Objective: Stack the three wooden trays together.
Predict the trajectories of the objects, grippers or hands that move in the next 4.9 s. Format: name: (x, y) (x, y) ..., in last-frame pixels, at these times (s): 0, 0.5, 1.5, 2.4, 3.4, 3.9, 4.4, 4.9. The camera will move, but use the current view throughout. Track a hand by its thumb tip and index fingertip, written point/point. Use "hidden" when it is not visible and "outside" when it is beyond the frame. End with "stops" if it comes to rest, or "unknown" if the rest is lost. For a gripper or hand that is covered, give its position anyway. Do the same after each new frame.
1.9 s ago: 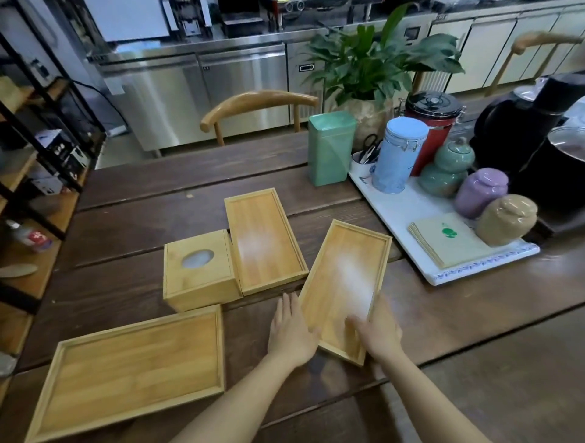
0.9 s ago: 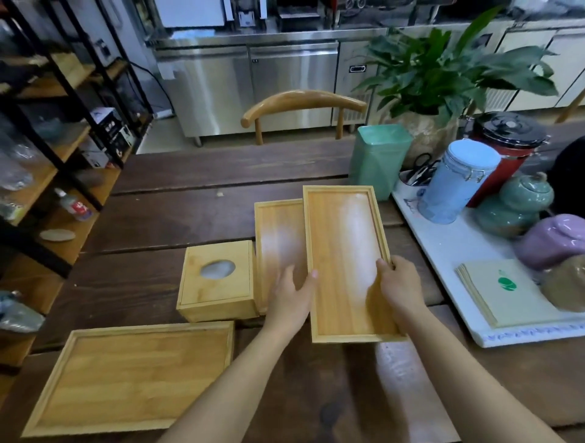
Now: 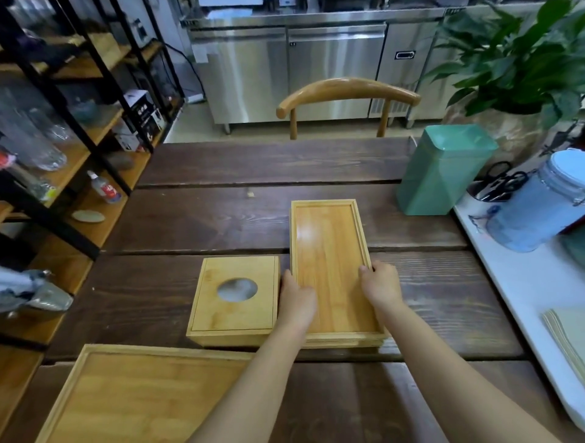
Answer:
bamboo tray: (331, 267) (335, 274) (73, 349) (141, 414) (136, 415) (148, 413) (152, 441) (119, 440)
bamboo tray: (338, 343) (366, 372) hidden outside hidden hidden hidden hidden
left hand: (306, 287)/(289, 267) (330, 290)/(318, 291) outside/(10, 340) (34, 408)/(52, 406) outside unknown
right hand: (360, 265)/(360, 270) (373, 282)/(361, 278) (243, 313)/(260, 265) (221, 398)/(239, 354) (212, 363)/(226, 348) (141, 374)/(181, 337) (124, 379)/(193, 345) (78, 383)/(151, 351)

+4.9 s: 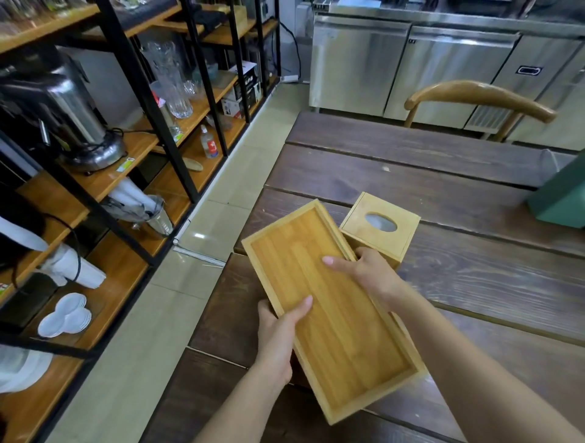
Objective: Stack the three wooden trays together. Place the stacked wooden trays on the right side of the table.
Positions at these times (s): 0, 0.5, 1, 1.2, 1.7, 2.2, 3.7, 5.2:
bamboo tray: (329, 306) (327, 258) (329, 254) (332, 254) (338, 256) (340, 256) (442, 307) outside
bamboo tray: hidden (336, 198) (339, 197) (340, 195) (346, 190) (345, 184) hidden hidden
bamboo tray: hidden (332, 186) (337, 186) (339, 184) (342, 180) (340, 174) hidden hidden
left hand: (312, 297)/(286, 293) (315, 274)/(285, 234) (322, 278)/(293, 232) (322, 275)/(296, 232) (320, 264)/(290, 228) (308, 267)/(284, 215) (423, 332)/(399, 315) outside/(543, 272)
right hand: (319, 257)/(334, 260) (336, 277)/(348, 229) (338, 274)/(352, 222) (341, 267)/(354, 217) (378, 268)/(358, 224) (381, 264)/(366, 214) (487, 334)/(496, 326) outside

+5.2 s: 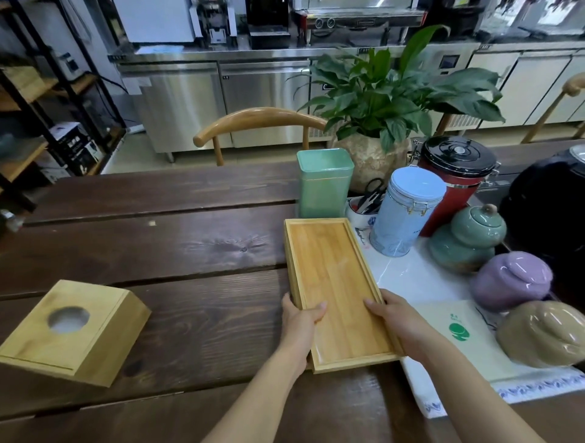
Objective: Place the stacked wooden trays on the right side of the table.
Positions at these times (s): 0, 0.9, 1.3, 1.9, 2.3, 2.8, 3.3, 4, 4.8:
bamboo tray: (338, 288) (342, 287) (342, 286) (341, 287) (339, 285) (340, 285) (340, 288) (339, 287) (331, 274)
left hand: (325, 301)/(299, 292) (317, 297)/(298, 271) (317, 296)/(296, 274) (314, 298)/(298, 274) (312, 296)/(296, 274) (308, 265)/(297, 256) (299, 242)/(301, 235) (302, 264)/(293, 248) (295, 262)/(281, 250)
right hand: (364, 300)/(357, 298) (376, 286)/(385, 306) (376, 283)/(387, 304) (376, 285)/(385, 304) (374, 283)/(381, 302) (369, 280)/(363, 286) (358, 265)/(354, 259) (368, 269)/(354, 262) (367, 272)/(378, 261)

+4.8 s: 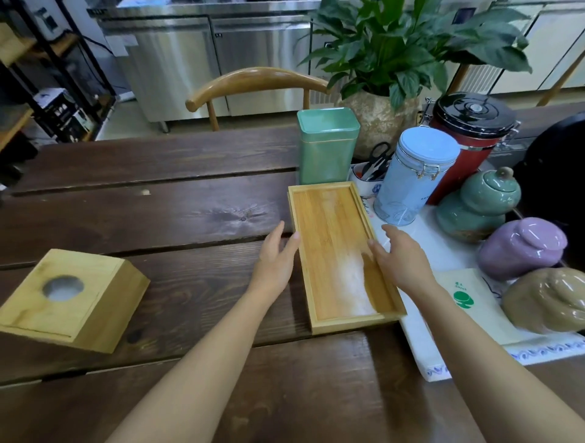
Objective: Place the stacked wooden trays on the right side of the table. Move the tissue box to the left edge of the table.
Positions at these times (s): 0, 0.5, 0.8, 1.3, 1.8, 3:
wooden tissue box: (73, 299) (73, 299) (73, 299) (75, 300) outside outside
left hand: (296, 229)/(281, 218) (100, 290)/(85, 273) (24, 319)/(6, 296) (37, 308)/(35, 311) outside outside
right hand: (371, 240)/(383, 230) (218, 245)/(237, 224) (102, 281)/(132, 259) (80, 277)/(125, 255) outside outside

